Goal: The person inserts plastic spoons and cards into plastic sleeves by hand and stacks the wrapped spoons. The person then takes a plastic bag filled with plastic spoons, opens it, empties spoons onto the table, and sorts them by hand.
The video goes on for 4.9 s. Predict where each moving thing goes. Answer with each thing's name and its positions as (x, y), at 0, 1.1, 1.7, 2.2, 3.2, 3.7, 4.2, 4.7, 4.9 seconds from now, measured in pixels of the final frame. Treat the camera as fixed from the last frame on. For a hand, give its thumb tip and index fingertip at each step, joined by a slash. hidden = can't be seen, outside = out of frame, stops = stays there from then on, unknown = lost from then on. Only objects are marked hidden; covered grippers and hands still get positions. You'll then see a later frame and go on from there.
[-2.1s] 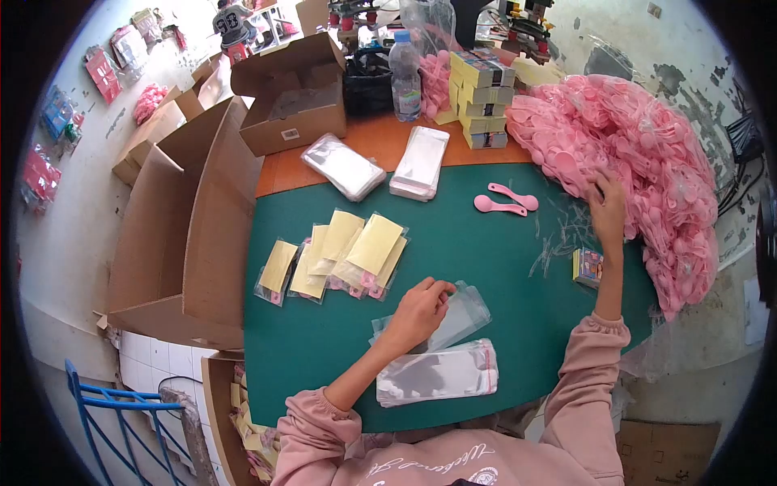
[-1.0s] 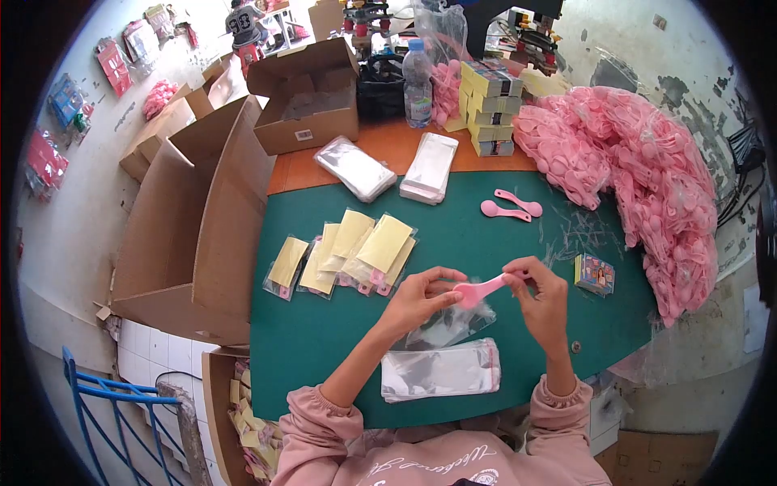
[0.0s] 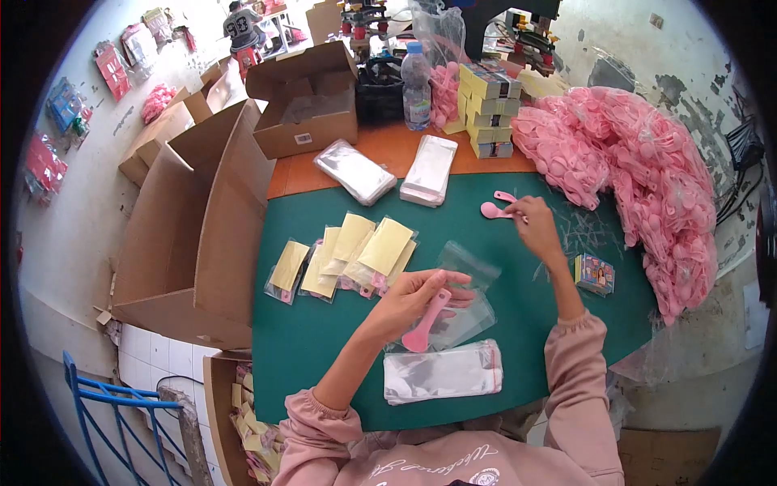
pink plastic spoon: (426, 321) (431, 332) (427, 338) (439, 353) (449, 308) hidden hidden hidden (453, 305)
clear plastic sleeve: (442, 298) (452, 313) (444, 321) (454, 339) (438, 299) stops
picture card with yellow back: (594, 271) (570, 242) (506, 299) (478, 333) (438, 285) stops
left hand: (443, 272)/(466, 282) (461, 288)/(477, 299) (466, 305)/(470, 313) (479, 329)/(478, 283) (427, 327)/(415, 300) (420, 332)/(408, 305) (421, 330)/(410, 307) (437, 331)/(442, 298) (432, 324)/(446, 303)
right hand: (517, 224)/(509, 218) (591, 247)/(593, 244) (524, 299)/(528, 290) (497, 330)/(492, 318) (452, 352)/(449, 331) (434, 355)/(437, 343) (436, 352)/(441, 339) (446, 349)/(450, 340) (497, 335)/(501, 325)

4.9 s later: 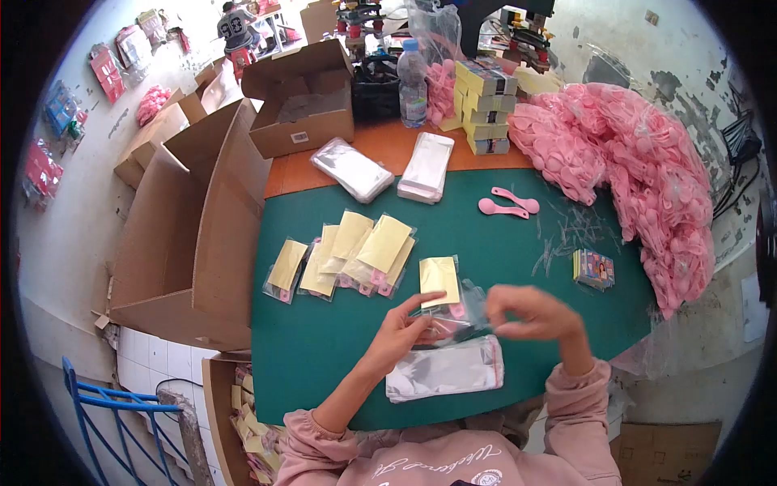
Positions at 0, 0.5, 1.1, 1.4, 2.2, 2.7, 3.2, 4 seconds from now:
pink plastic spoon: (454, 301) (456, 290) (453, 295) (453, 295) (398, 290) stops
pink plastic spoon: (503, 209) (503, 209) (503, 209) (503, 209) (501, 209) (520, 259) (510, 292) (497, 288)
clear plastic sleeve: (442, 295) (442, 285) (439, 286) (438, 286) (402, 273) stops
picture card with yellow back: (439, 281) (439, 272) (436, 278) (436, 279) (405, 269) stops
left hand: (433, 320)/(446, 299) (432, 315)/(450, 310) (431, 318)/(425, 317) (426, 313)/(418, 306) (454, 314)/(450, 294) (449, 303)/(452, 295) (460, 306)/(456, 287) (463, 306)/(462, 285)
right hand: (499, 330)/(503, 319) (467, 329)/(466, 293) (458, 306)/(461, 304) (460, 298)/(468, 295) (517, 224)/(514, 211) (535, 263)/(535, 258) (529, 284)/(547, 274) (519, 277)/(533, 266)

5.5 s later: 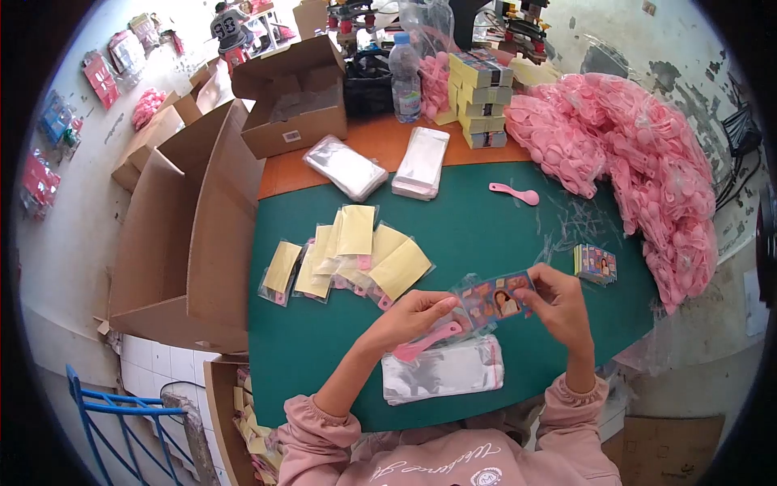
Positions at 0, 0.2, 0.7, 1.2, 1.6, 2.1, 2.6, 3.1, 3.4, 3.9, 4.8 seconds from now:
pink plastic spoon: (427, 340) (428, 344) (430, 352) (443, 352) (470, 284) (465, 292) (460, 300) (456, 307) (462, 304) (470, 298) (430, 286)
clear plastic sleeve: (443, 322) (441, 327) (440, 340) (452, 340) (473, 285) (439, 283) (437, 290) (443, 296) (448, 292) (455, 282) (424, 265)
picture card with yellow back: (499, 298) (486, 313) (464, 328) (463, 333) (466, 274) (442, 272) (441, 279) (445, 283) (447, 278) (453, 273) (425, 261)
left hand: (455, 300)/(466, 311) (459, 310)/(465, 316) (467, 326)/(463, 284) (432, 348)/(453, 296) (434, 308)/(427, 276) (425, 301)/(421, 286) (427, 318)/(428, 288) (435, 326)/(456, 303) (439, 321)/(461, 306) (444, 317)/(440, 310) (395, 281)/(391, 256)
right hand: (523, 288)/(525, 285) (503, 309)/(507, 302) (476, 336)/(469, 324) (487, 331)/(482, 321) (497, 294)/(499, 286) (438, 334)/(441, 322) (436, 339)/(442, 334) (599, 209)/(603, 203) (475, 327)/(475, 300) (473, 309)/(475, 305) (493, 227)/(492, 210)

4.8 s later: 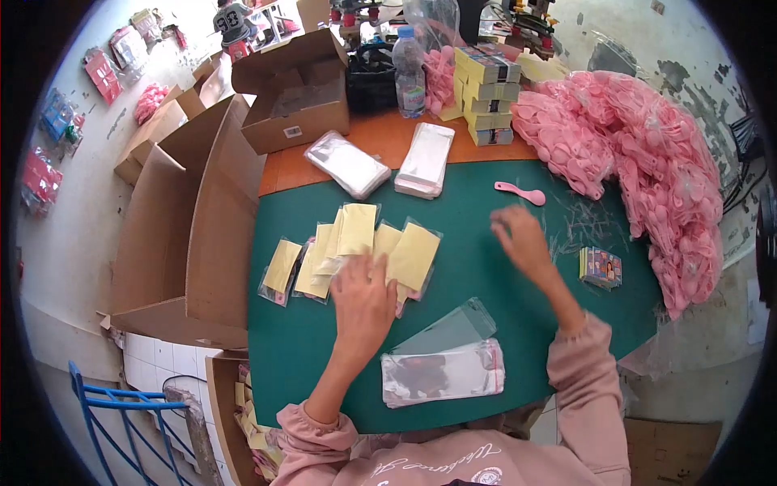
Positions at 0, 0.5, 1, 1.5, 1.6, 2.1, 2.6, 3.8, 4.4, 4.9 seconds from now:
pink plastic spoon: (521, 192) (518, 201) (499, 297) (479, 312) (469, 320) (429, 351) (429, 351) (436, 353) (455, 348) (493, 285)
clear plastic sleeve: (447, 328) (454, 326) (453, 319) (461, 320) (462, 320) (449, 332) (449, 332) (453, 342) (467, 337) (488, 277)
picture card with yellow back: hidden hidden hidden hidden (602, 275) (601, 265) (608, 261) (495, 311) (473, 329) (480, 259)
left hand: (395, 284)/(392, 259) (449, 322)/(449, 308) (460, 315)/(453, 305) (459, 314)/(467, 322) (460, 312)/(467, 322) (455, 303)/(473, 313) (457, 306)/(475, 316) (469, 314)/(474, 325) (452, 341)/(458, 290) (454, 318)/(443, 285)
right hand: (497, 229)/(497, 211) (517, 218)/(513, 204) (529, 279)/(524, 269) (501, 289)/(506, 275) (507, 296)/(502, 283) (618, 262)/(626, 265) (628, 259)/(634, 258) (526, 277)/(520, 266) (488, 331)/(488, 319) (501, 292)/(506, 277)

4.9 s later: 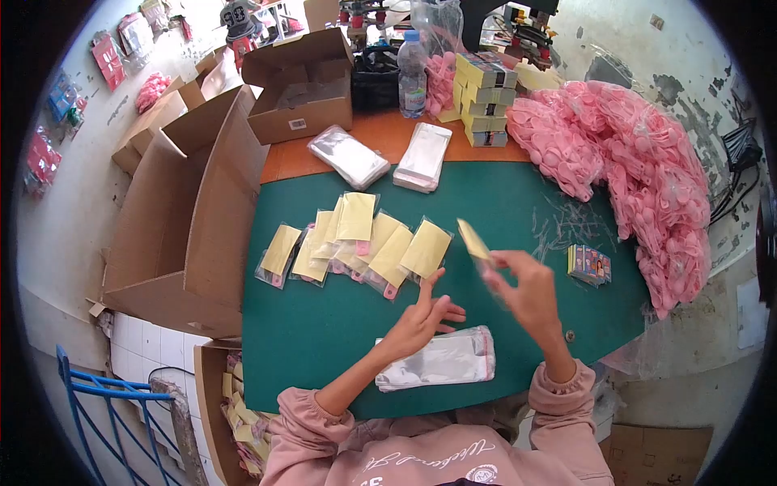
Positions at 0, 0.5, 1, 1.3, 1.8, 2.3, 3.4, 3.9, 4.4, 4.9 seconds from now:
pink plastic spoon: (486, 270) (466, 260) (467, 263) (465, 279) (462, 283) (460, 282) (474, 291) (475, 300) (473, 301) hidden
clear plastic sleeve: (482, 259) (460, 250) (459, 252) (458, 267) (456, 277) (457, 268) (464, 281) (463, 284) (460, 284) (427, 254)
picture card with yellow back: (475, 243) (462, 236) (462, 237) (460, 256) (460, 257) (459, 257) (466, 267) (464, 272) (462, 274) (426, 247)
left hand: (448, 302)/(438, 272) (417, 293)/(415, 277) (418, 285)/(417, 270) (435, 293)/(435, 278) (431, 303)/(437, 275) (427, 305)/(431, 271) (446, 311)/(450, 292) (450, 312)/(442, 308) (447, 310)/(449, 285) (307, 236)/(295, 225)
right hand: (494, 276)/(499, 263) (438, 300)/(442, 288) (437, 302)/(443, 296) (438, 319)/(442, 313) (469, 304)/(474, 294) (431, 319)/(435, 310) (483, 314)/(487, 307) (480, 307)/(484, 307) (478, 309)/(481, 286) (418, 259)/(432, 227)

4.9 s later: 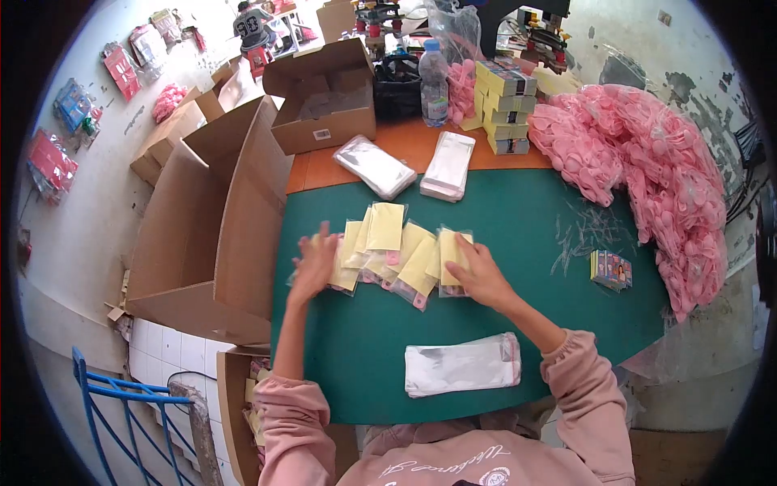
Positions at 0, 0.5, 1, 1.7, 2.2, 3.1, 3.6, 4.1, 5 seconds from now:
bunch of wrapped spoons with yellow cards: (379, 253) (389, 247) (383, 291) (332, 278) (289, 315) hidden hidden hidden hidden
plastic bag of pink spoons: (577, 152) (577, 152) (577, 152) (577, 152) (577, 152) (577, 152) (587, 141) (598, 129) (458, 230)
left hand: (336, 245)/(323, 235) (388, 246)/(377, 235) (387, 286)/(371, 252) (325, 285)/(315, 266) (281, 328)/(279, 308) unknown
right hand: (447, 268)/(459, 236) (402, 261)/(413, 226) (383, 303)/(401, 246) (331, 271)/(330, 271) (292, 314)/(306, 310) unknown

